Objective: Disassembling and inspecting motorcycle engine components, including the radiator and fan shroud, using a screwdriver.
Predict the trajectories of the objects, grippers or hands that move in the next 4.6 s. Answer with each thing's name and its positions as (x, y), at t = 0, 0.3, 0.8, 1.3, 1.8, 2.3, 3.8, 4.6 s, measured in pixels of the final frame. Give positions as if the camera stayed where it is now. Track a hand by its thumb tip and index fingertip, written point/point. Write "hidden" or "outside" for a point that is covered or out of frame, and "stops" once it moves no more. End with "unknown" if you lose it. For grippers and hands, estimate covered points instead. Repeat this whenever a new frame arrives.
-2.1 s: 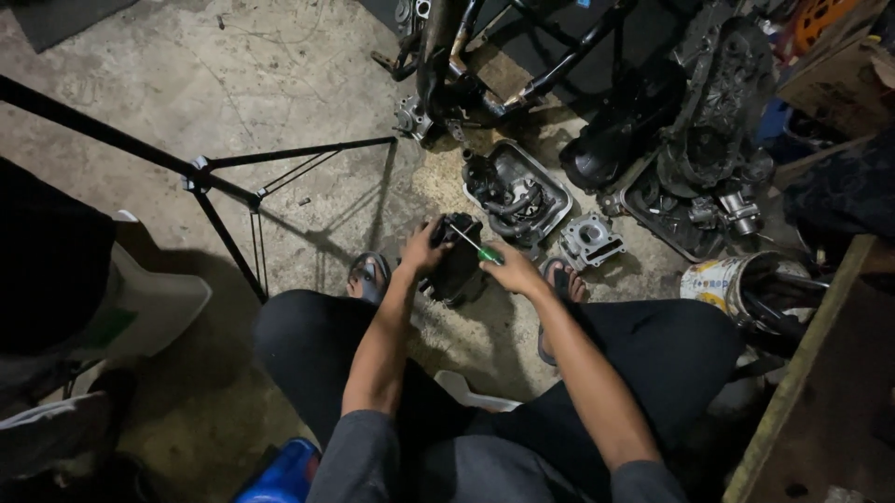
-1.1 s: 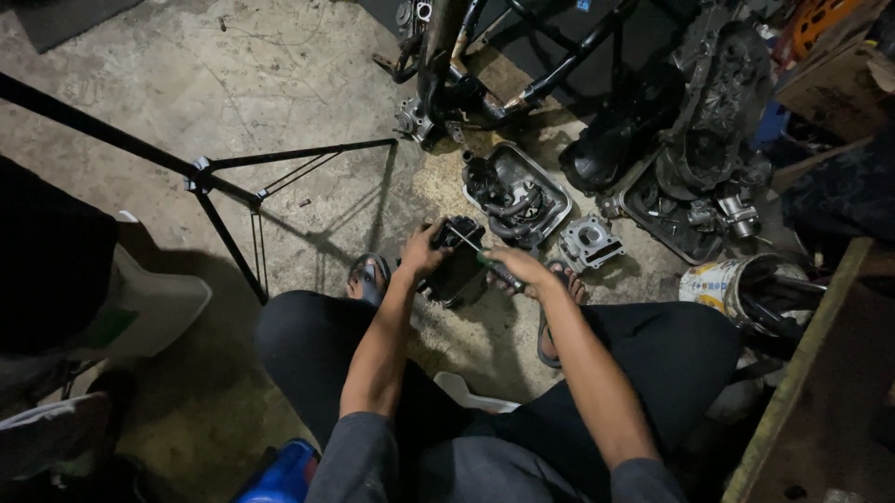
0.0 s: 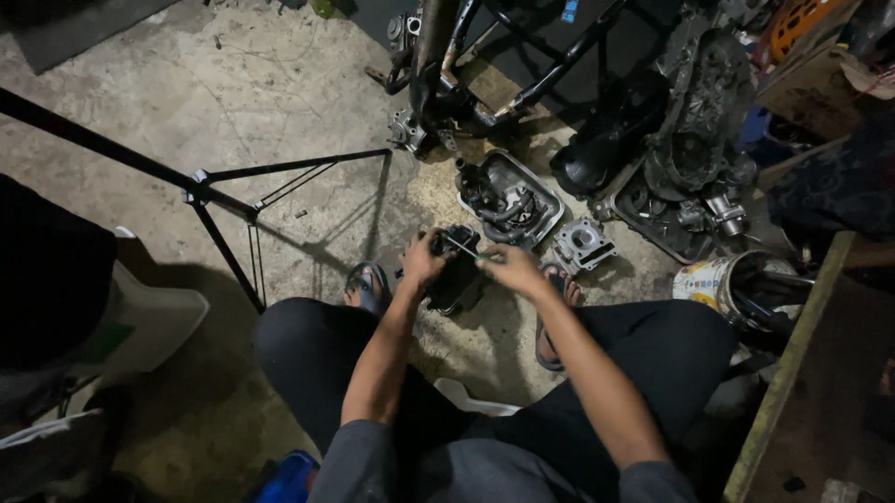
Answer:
right hand: (477, 267)/(483, 256) (485, 258)/(492, 254) (484, 276)/(486, 259) (507, 230)/(513, 234) (492, 263)/(500, 240) (496, 263)/(502, 244) (492, 266)/(498, 255) (486, 275)/(491, 251)

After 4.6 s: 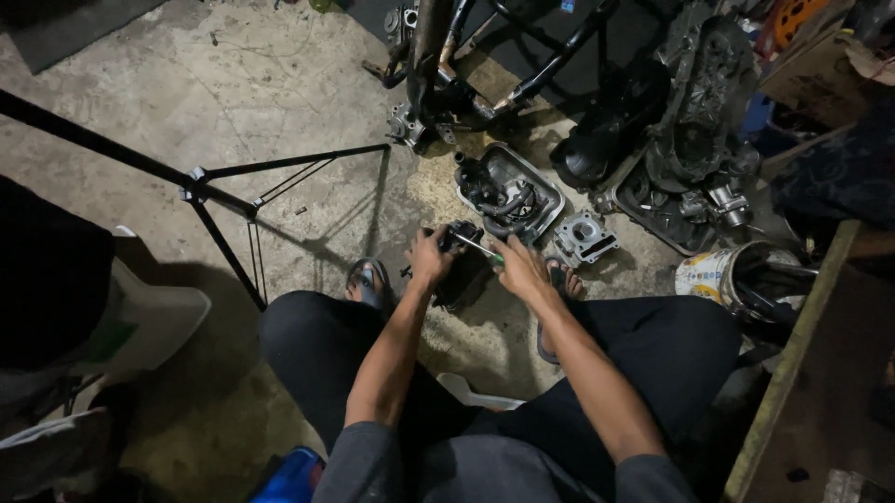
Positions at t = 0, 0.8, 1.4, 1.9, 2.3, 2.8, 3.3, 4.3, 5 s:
green-handled screwdriver: (491, 256) (485, 254) (483, 237) (479, 239) (475, 242) (474, 239) (473, 237) (453, 239) (453, 248)
black motorcycle radiator: (457, 268) (456, 268) (459, 269) (454, 269) (452, 271) (453, 271) (452, 269) (450, 278) (445, 282)
left hand: (450, 255)/(446, 226) (462, 249)/(448, 225) (461, 258)/(457, 227) (456, 257)/(451, 229) (452, 258)/(447, 231) (454, 258)/(448, 230) (450, 260)/(447, 230) (444, 264)/(435, 242) (441, 264)/(427, 248)
right hand: (488, 268)/(494, 244) (485, 274)/(485, 249) (471, 236)/(472, 238) (461, 239)/(463, 238) (456, 239)/(462, 240) (460, 236)/(462, 238) (461, 241)/(461, 242) (442, 248)/(450, 255) (430, 250)/(438, 242)

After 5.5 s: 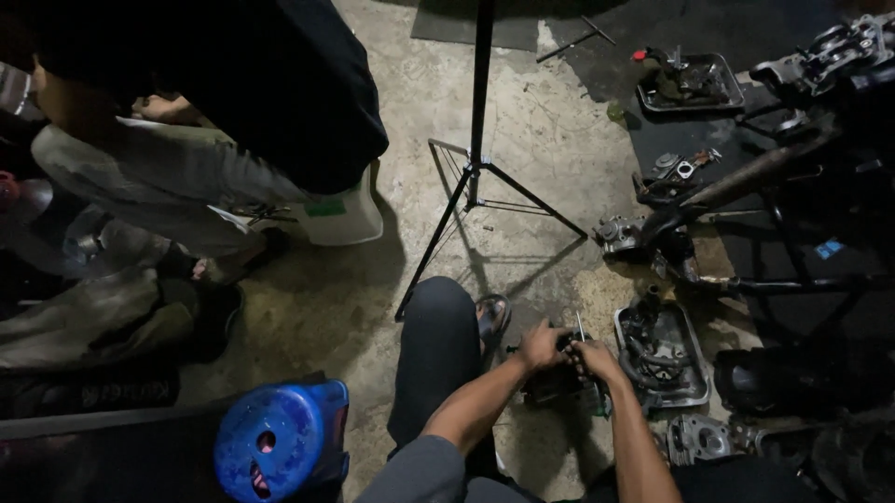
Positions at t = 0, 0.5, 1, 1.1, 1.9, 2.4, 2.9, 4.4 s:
green-handled screwdriver: (586, 349) (583, 351) (582, 351) (582, 352) (604, 363) (613, 343) (652, 274) outside
black motorcycle radiator: (557, 369) (554, 369) (554, 369) (553, 370) (562, 362) (585, 323) (599, 274) outside
left hand: (572, 357)/(574, 330) (567, 352)/(562, 336) (564, 362)/(564, 333) (564, 367)/(562, 329) (572, 370)/(582, 330) (593, 335)/(602, 293) (613, 283)/(616, 227) outside
right hand: (570, 342)/(568, 356) (573, 346)/(576, 339) (572, 347)/(575, 338) (569, 344)/(575, 340) (592, 349)/(588, 356) (606, 315)/(600, 313) (630, 255)/(621, 253) outside

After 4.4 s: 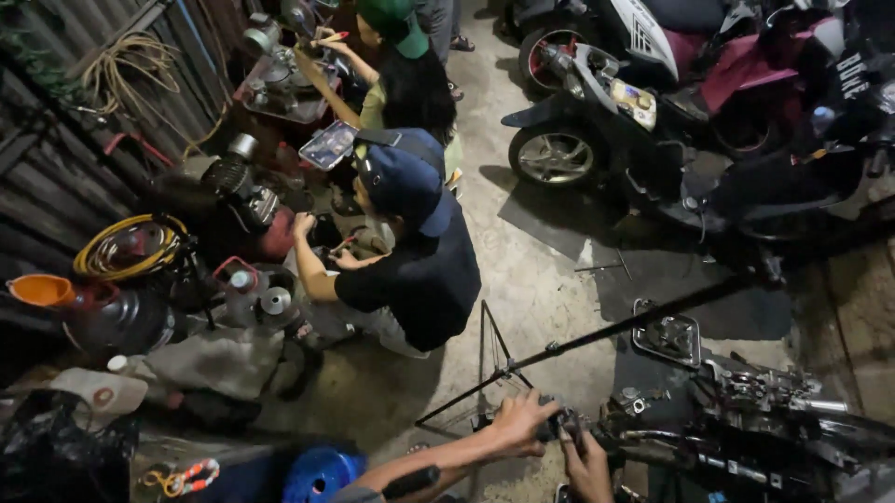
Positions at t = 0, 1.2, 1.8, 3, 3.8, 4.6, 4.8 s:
green-handled screwdriver: (579, 444) (565, 422) (583, 464) outside outside outside outside
black motorcycle radiator: (548, 425) (545, 395) (564, 428) outside outside outside outside
left hand: (541, 447)/(561, 402) (527, 413)/(552, 378) (551, 451)/(574, 418) outside outside outside outside
right hand: (563, 431)/(562, 424) (561, 428)/(559, 405) (574, 456)/(574, 443) outside outside outside outside

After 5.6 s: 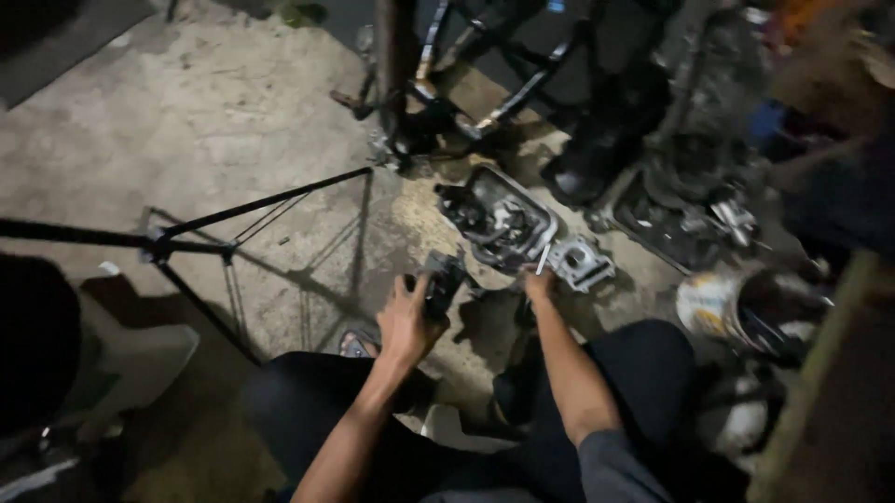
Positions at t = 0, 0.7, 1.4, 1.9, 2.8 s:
green-handled screwdriver: (537, 275) (539, 255) (518, 302) (585, 315) hidden
black motorcycle radiator: (439, 286) (432, 280) (456, 282) (476, 279) (466, 280)
left hand: (444, 325)/(429, 278) (439, 320)/(423, 276) (454, 323)/(415, 265) (395, 283)/(380, 243) (359, 281)/(364, 251)
right hand: (523, 265)/(525, 265) (527, 250)/(530, 250) (502, 259)/(513, 251) (563, 261)/(569, 244) (589, 254)/(578, 240)

